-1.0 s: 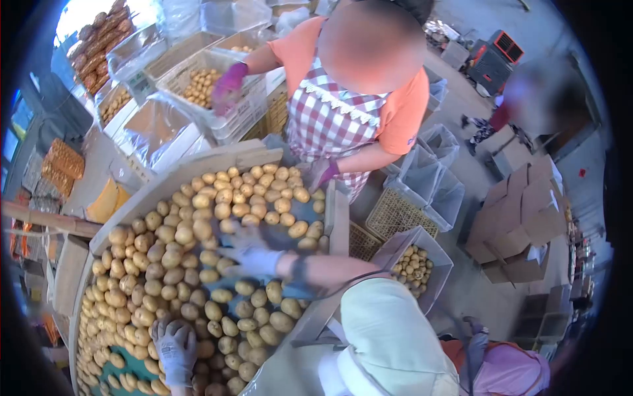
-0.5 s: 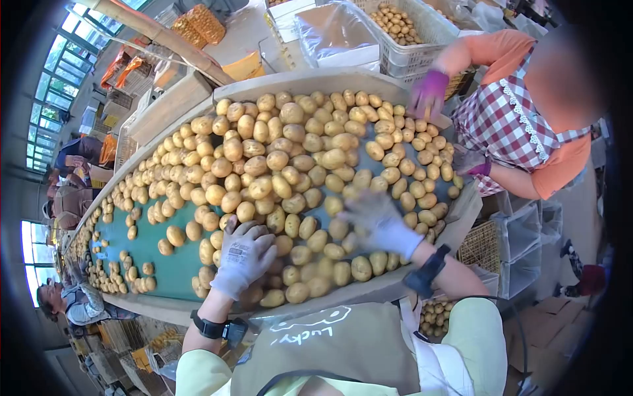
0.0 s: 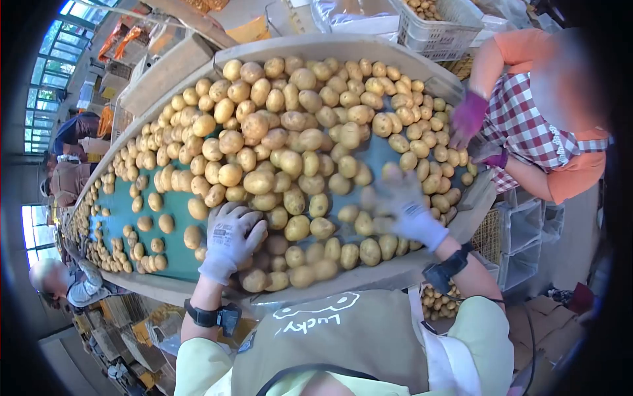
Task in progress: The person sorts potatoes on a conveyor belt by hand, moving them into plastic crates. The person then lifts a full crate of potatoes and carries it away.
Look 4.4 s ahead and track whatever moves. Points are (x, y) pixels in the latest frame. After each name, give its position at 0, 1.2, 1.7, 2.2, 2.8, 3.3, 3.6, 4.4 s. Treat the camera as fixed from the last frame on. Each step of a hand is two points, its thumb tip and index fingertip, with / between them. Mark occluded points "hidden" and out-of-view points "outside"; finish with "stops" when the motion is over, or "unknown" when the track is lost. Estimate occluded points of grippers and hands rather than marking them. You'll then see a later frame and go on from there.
yellow potato: hidden (333, 52) outside outside outside hidden hidden hidden
left hand: (265, 225)/(260, 219) (258, 238)/(254, 232) (258, 242)/(254, 232) (257, 242)/(253, 233) (256, 242)/(252, 234) (253, 244)/(251, 236) stops
right hand: (372, 226)/(363, 199) (336, 101)/(338, 58) (405, 184)/(403, 162) (356, 207)/(355, 193) (325, 192)/(312, 166) (343, 151)/(342, 128) (328, 156)/(329, 134) (363, 198)/(355, 166)

